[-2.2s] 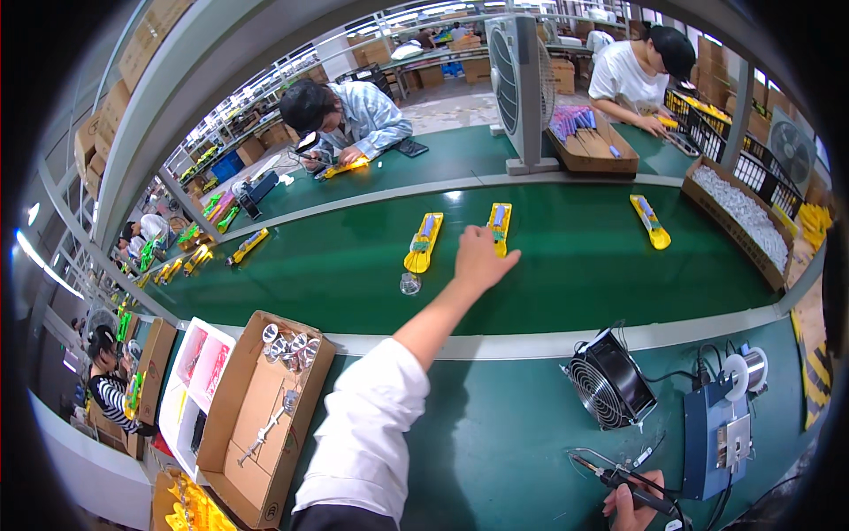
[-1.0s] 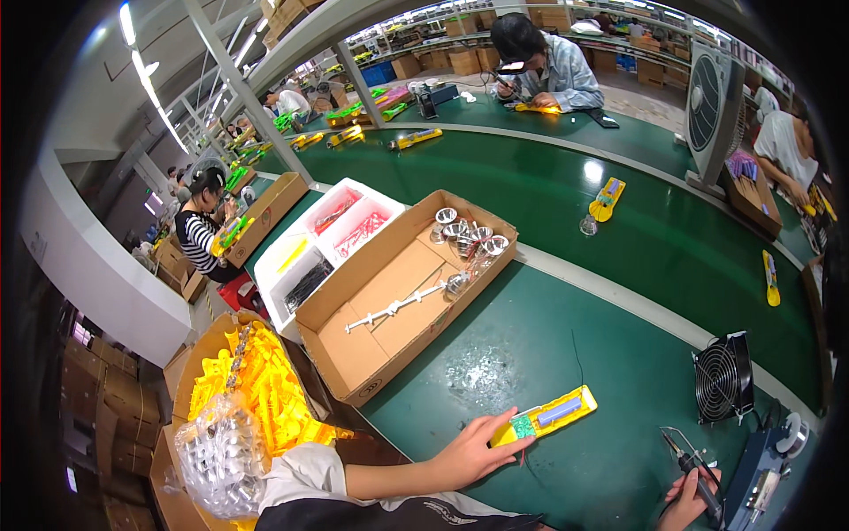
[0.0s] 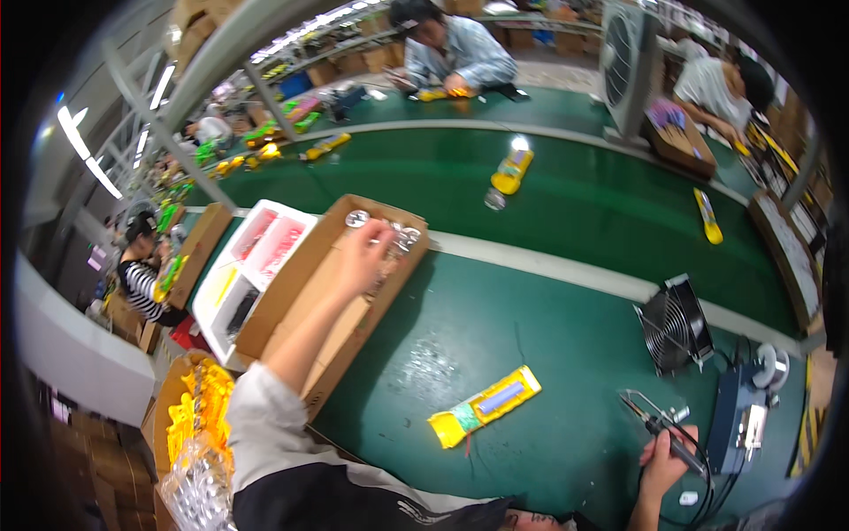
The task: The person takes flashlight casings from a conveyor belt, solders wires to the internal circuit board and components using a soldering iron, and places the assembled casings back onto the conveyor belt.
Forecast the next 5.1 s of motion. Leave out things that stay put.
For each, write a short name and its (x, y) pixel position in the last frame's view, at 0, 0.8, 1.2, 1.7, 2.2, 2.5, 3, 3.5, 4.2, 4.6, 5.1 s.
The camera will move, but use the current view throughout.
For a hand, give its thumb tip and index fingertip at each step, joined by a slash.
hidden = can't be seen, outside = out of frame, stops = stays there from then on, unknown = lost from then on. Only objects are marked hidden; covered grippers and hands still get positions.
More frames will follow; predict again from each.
soldering iron: (671, 441) (663, 434) (597, 423) (552, 402) (545, 399) (545, 397) (546, 397) (555, 398) (655, 438) (650, 441) (625, 415)
silver reflector cup with wires: hidden (423, 441) (437, 446) (442, 453) (442, 454) (441, 454) (441, 452) (439, 451) (431, 443) (426, 438) (427, 428)
left hand: (390, 233)/(390, 234) (445, 430)/(441, 426) (454, 435)/(449, 434) (461, 441)/(451, 438) (459, 445)/(450, 440) (459, 445)/(450, 441) (458, 445)/(449, 440) (458, 443)/(447, 439) (452, 432)/(449, 426) (445, 438)/(443, 432) (455, 443)/(451, 438)
right hand: (666, 428)/(672, 429) (672, 428)/(675, 427) (604, 417)/(618, 415) (551, 392)/(573, 389) (547, 393)/(562, 386) (546, 386)/(565, 385) (548, 390)/(563, 385) (559, 385)/(580, 380) (658, 433)/(668, 432) (654, 435)/(664, 436) (637, 406)/(653, 399)

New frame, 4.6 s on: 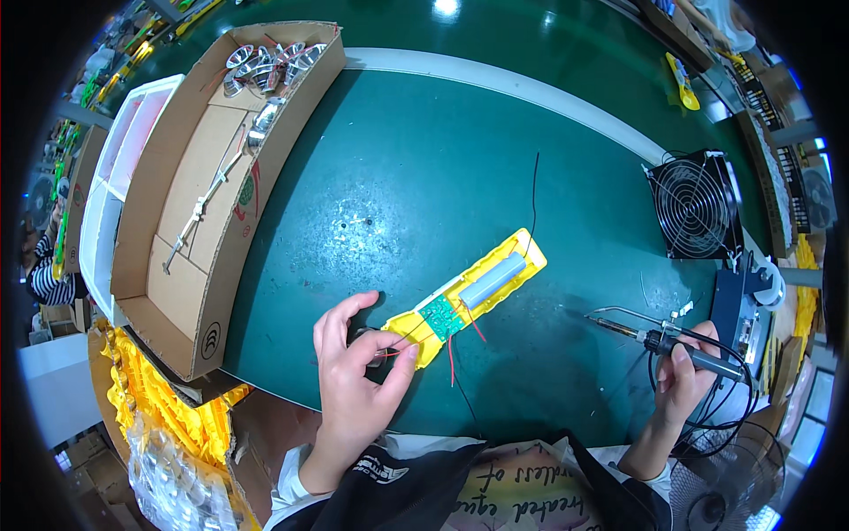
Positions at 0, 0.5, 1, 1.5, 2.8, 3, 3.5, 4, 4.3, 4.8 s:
soldering iron: (673, 348) (676, 325) (587, 298) (564, 294) (555, 298) (555, 298) (553, 300) (577, 305) (550, 315) (676, 343)
silver reflector cup with wires: (377, 358) (374, 341) (387, 363) stops
left hand: (404, 352)/(399, 345) (420, 360)/(413, 353) (418, 364)/(411, 357) (416, 356)/(407, 351) (421, 354)/(409, 352) (422, 354)/(410, 352) (418, 353)/(409, 351) (416, 349)/(407, 346) (415, 348)/(407, 345) (419, 348)/(413, 341)
right hand: (681, 342)/(685, 342) (705, 320)/(708, 307) (599, 296)/(617, 272) (570, 291)/(588, 276) (562, 295)/(580, 281) (563, 297)/(581, 283) (566, 301)/(583, 285) (585, 309)/(605, 292) (558, 318)/(583, 305) (690, 351)/(700, 326)

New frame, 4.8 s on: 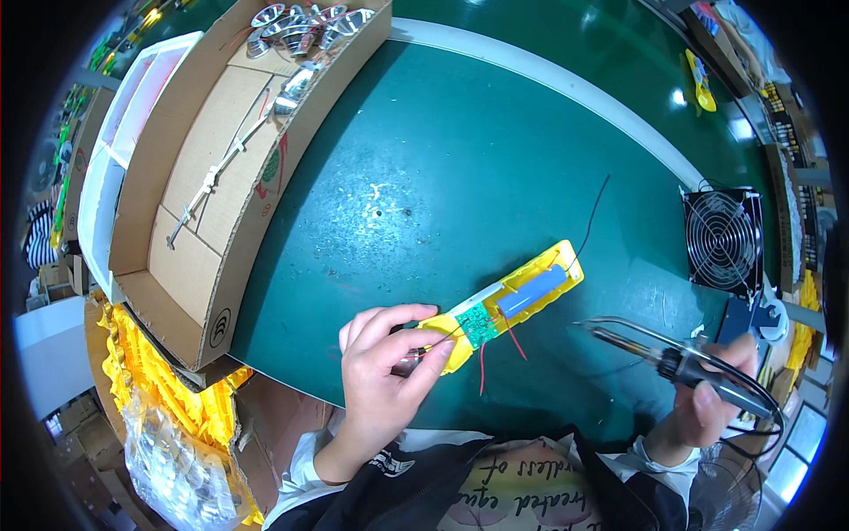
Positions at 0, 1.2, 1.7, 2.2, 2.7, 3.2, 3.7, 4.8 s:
yellow flashlight casing: (500, 305) (515, 61) outside stops
yellow flashlight casing: (699, 81) (699, 81) (699, 81) (699, 81) (667, 72) (533, 250) (484, 300) (475, 294)
soldering iron: (692, 372) (683, 372) (695, 379) (697, 372) (700, 369) (699, 346) (687, 313) (686, 334)
silver reflector cup with wires: (407, 361) (453, 145) (476, 64) (494, 7) (494, 7) (494, 7) (494, 7) hidden
left hand: (444, 347)/(438, 340) (515, 83)/(485, 53) outside (679, 69)/(651, 46) (654, 94)/(619, 62) (483, 291)/(454, 241) (456, 323)/(430, 287) (272, 49)/(309, 34)
right hand: (705, 383)/(716, 358) (678, 370)/(679, 368) (691, 375)/(693, 375) (693, 368)/(694, 370) (693, 365)/(695, 365) (700, 351)/(701, 349) (701, 332)/(701, 330) (690, 332)/(688, 330)

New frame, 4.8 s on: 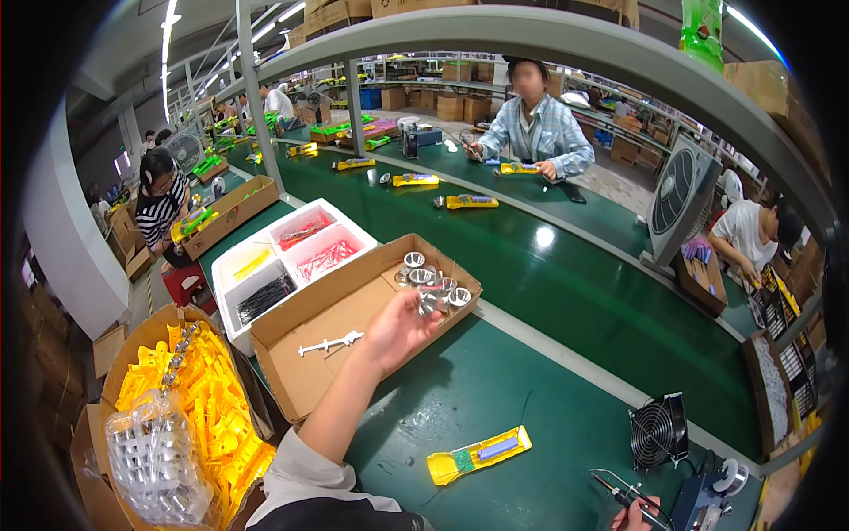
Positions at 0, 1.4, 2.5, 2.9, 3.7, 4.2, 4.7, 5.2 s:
soldering iron: (633, 503) (630, 503) (586, 512) (586, 511) (548, 520) (528, 518) (520, 518) (519, 519)
silver reflector cup with wires: (428, 304) (388, 446) hidden hidden (414, 470) stops
left hand: (423, 296)/(439, 295) (412, 438)/(411, 434) (460, 478)/(469, 474) (460, 477)/(465, 468) (444, 482)/(444, 475) stops
right hand: (636, 501)/(635, 500) (630, 499)/(635, 501) (593, 512)/(593, 511) (595, 511)/(594, 510) (559, 519)/(562, 521) (536, 517)/(542, 518) (526, 518)/(534, 521) (526, 518)/(533, 519)

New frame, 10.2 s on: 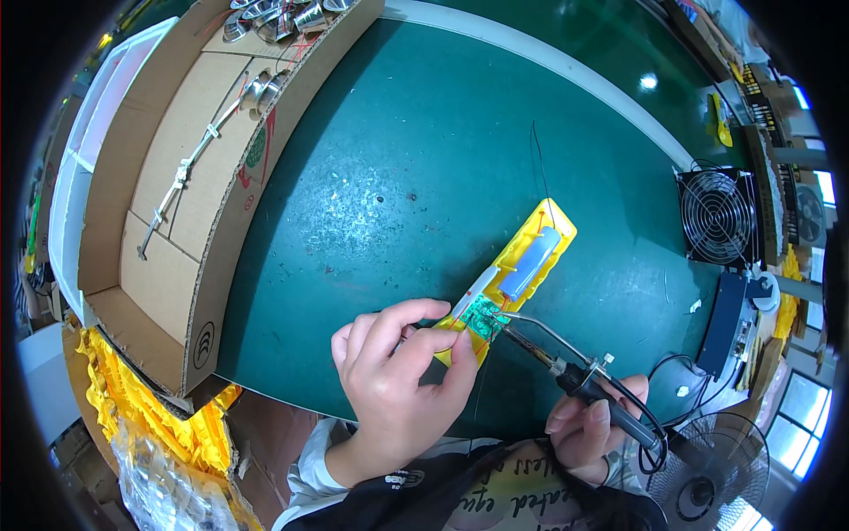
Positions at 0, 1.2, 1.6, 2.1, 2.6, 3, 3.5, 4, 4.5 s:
soldering iron: (589, 390) (578, 383) (578, 383) (592, 390) (608, 383) (629, 378) (632, 376) (643, 375) (609, 373)
left hand: (454, 340)/(449, 345) (455, 337)/(451, 339) (450, 337)/(449, 340) (451, 335)/(451, 340) (446, 332)/(446, 329) (440, 332)/(435, 331) (446, 343)/(444, 339) (452, 348)/(454, 347) (457, 348)/(456, 349)
right hand: (605, 400)/(609, 387) (589, 394)/(597, 378) (586, 396)/(600, 378) (601, 402)/(609, 383) (622, 388)/(619, 381) (639, 381)/(637, 377) (644, 374)/(643, 370) (661, 375)/(656, 369) (624, 376)/(630, 365)

